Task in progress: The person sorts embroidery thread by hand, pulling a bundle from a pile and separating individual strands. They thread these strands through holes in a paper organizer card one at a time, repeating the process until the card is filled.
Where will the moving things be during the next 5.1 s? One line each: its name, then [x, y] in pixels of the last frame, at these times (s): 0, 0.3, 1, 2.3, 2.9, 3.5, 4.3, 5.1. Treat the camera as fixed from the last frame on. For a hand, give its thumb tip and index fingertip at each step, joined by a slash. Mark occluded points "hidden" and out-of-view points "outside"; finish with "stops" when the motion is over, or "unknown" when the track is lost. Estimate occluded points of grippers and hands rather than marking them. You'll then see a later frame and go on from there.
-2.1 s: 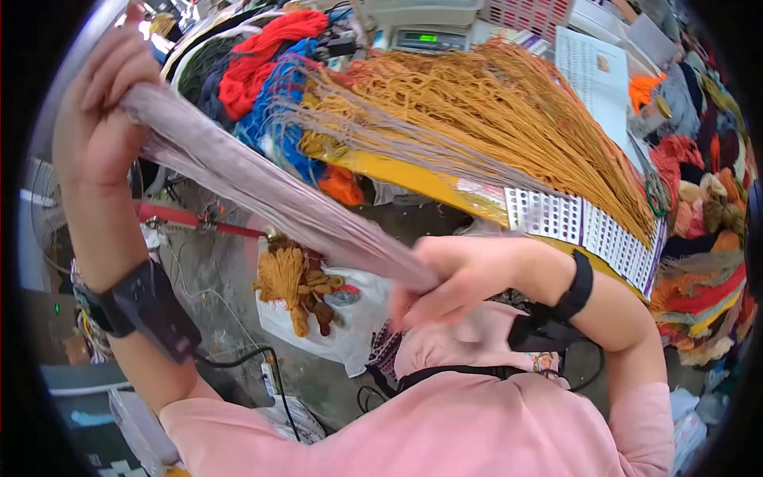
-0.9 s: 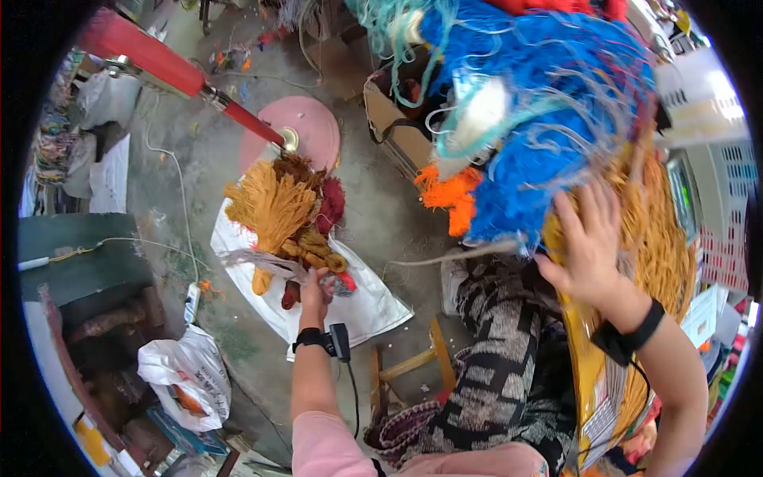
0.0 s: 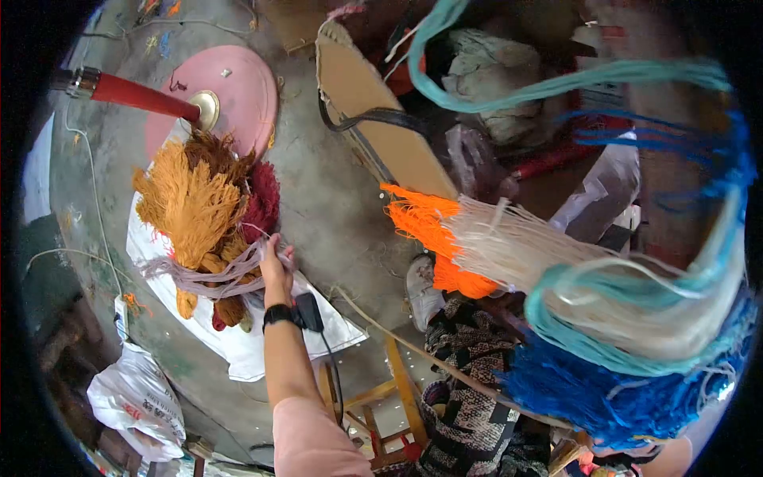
mauve thread bundle: [227, 277] [220, 344] hidden hidden hidden hidden outside outside
left hand: [268, 238]/[275, 235] [258, 360]/[281, 341] unknown
right hand: [591, 408]/[610, 393] [602, 435]/[629, 405] unknown

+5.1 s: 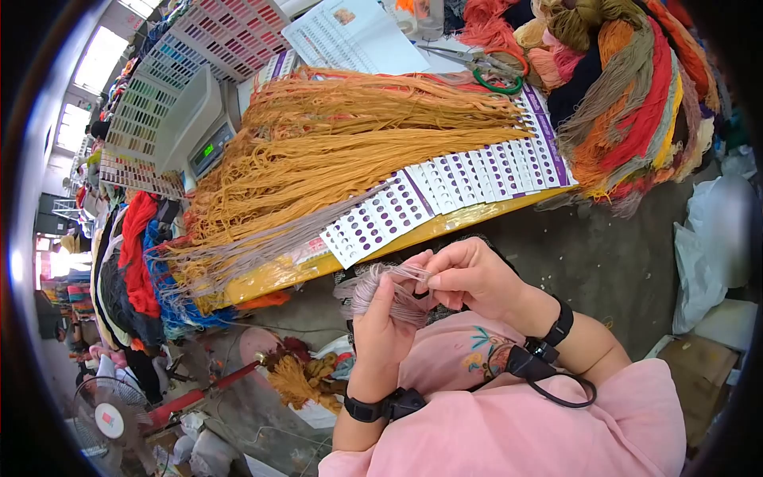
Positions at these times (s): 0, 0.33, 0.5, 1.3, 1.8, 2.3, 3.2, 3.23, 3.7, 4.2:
mauve thread bundle: [379, 295] [374, 291] [373, 290] [357, 262] [296, 298] [372, 182] [371, 176] [352, 177] [299, 242] [355, 231]
mauve thread strand: hidden hidden hidden [407, 228] [628, 138] [496, 139] [493, 150] [479, 151] [305, 200] hidden
left hand: [390, 275]/[415, 255] [395, 276]/[410, 260] [393, 273]/[401, 261] [333, 246]/[334, 254] [241, 260]/[250, 245] [408, 178]/[408, 184] [397, 176]/[396, 176] [366, 174]/[367, 177] [303, 218]/[327, 216] [350, 212]/[378, 204]
right hand: [434, 279]/[427, 284] [426, 278]/[423, 283] [415, 279]/[413, 283] [454, 212]/[449, 216] [653, 67]/[643, 49] [429, 165]/[431, 157] [417, 177]/[414, 160] [416, 179]/[414, 160] [416, 185]/[414, 168] [387, 214]/[380, 222]

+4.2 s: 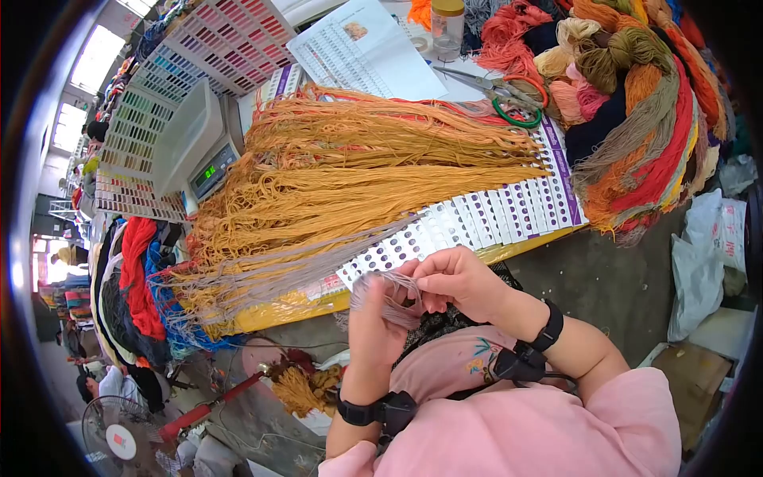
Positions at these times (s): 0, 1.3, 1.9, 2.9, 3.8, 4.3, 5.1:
mauve thread bundle: [387, 296] [311, 348] [402, 222] [392, 225] [227, 301] [383, 318] [387, 315]
mauve thread strand: hidden [574, 262] [505, 214] [476, 241] [307, 254] hidden hidden
left hand: [381, 277]/[407, 265] [224, 354]/[225, 351] [439, 219]/[440, 227] [408, 213]/[416, 210] [179, 273]/[183, 277] [362, 294]/[394, 275] [397, 303]/[413, 284]
right hand: [420, 281]/[412, 287] [705, 181]/[704, 179] [456, 213]/[459, 206] [461, 212]/[455, 203] [443, 233]/[441, 202] [418, 285]/[419, 288] [433, 297]/[420, 299]

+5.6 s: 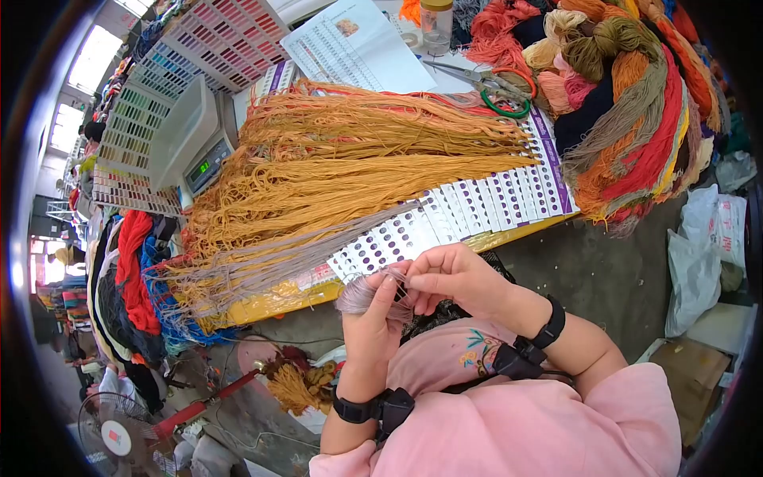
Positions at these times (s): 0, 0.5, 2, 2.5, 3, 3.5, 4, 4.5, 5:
mauve thread bundle: [372, 296] [309, 333] [403, 202] [230, 296] [399, 279] [392, 281] [322, 341] [412, 204] [403, 210]
mauve thread strand: hidden [546, 232] [532, 181] [312, 241] hidden hidden hidden hidden hidden
mauve thread strand: hidden hidden hidden hidden hidden hidden [577, 236] [524, 179] [494, 177]
left hand: [389, 281]/[397, 268] [234, 357]/[239, 365] [441, 196]/[447, 187] [185, 255]/[191, 249] [374, 246]/[426, 238] [393, 258]/[416, 249] [219, 345]/[219, 343] [455, 200]/[456, 204] [452, 190]/[453, 195]
right hand: [415, 279]/[410, 287] [681, 169]/[683, 169] [461, 193]/[457, 188] [446, 210]/[448, 186] [418, 266]/[413, 274] [434, 269]/[427, 272] [706, 192]/[707, 185] [467, 185]/[472, 183] [464, 209]/[461, 189]

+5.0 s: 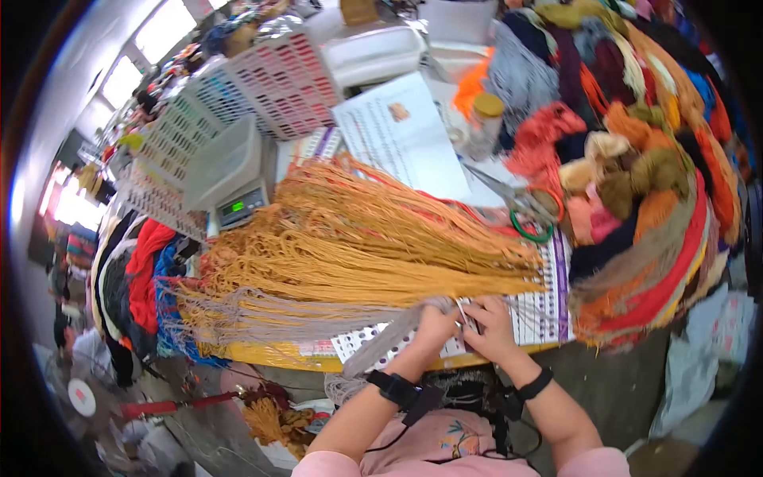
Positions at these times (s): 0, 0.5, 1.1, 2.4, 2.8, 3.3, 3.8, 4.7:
mauve thread bundle: [411, 316] [402, 322] [269, 371] [390, 401] [401, 399] [406, 399] [404, 397] [274, 406]
mauve thread strand: [501, 304] [510, 311] [337, 323] hidden hidden hidden hidden hidden
left hand: [460, 307]/[459, 312] [457, 315]/[465, 308] [223, 317]/[229, 321] [410, 398]/[425, 389] [421, 395]/[429, 390] [426, 394]/[435, 390] [424, 391]/[432, 387] [218, 358]/[222, 354]
right hand: [466, 329]/[468, 311] [473, 315]/[471, 311] [456, 327]/[463, 305] [434, 403]/[427, 403] [444, 398]/[435, 402] [440, 404]/[433, 404] [442, 402]/[436, 402] [732, 296]/[736, 289]

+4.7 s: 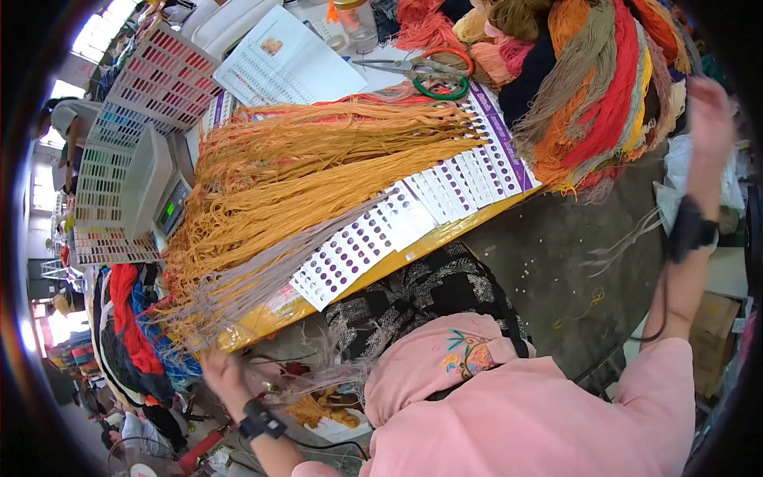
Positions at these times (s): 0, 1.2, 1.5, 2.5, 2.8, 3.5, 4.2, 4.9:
mauve thread bundle: [274, 379] [359, 195] [374, 191] [359, 298] [353, 299] [362, 303] [357, 297] [298, 355]
mauve thread strand: [638, 233] [513, 162] [508, 165] hidden hidden hidden hidden hidden
left hand: [205, 356]/[206, 350] [363, 184]/[371, 178] [402, 190]/[404, 187] [333, 273]/[381, 253] [366, 284]/[384, 270] [366, 284]/[379, 277] [370, 285]/[381, 272] [221, 387]/[221, 392]
right hand: [704, 100]/[705, 91] [424, 189]/[421, 182] [426, 185]/[422, 173] [385, 283]/[382, 290] [396, 280]/[391, 288] [402, 281]/[399, 289] [395, 284]/[392, 291] [691, 135]/[689, 129]

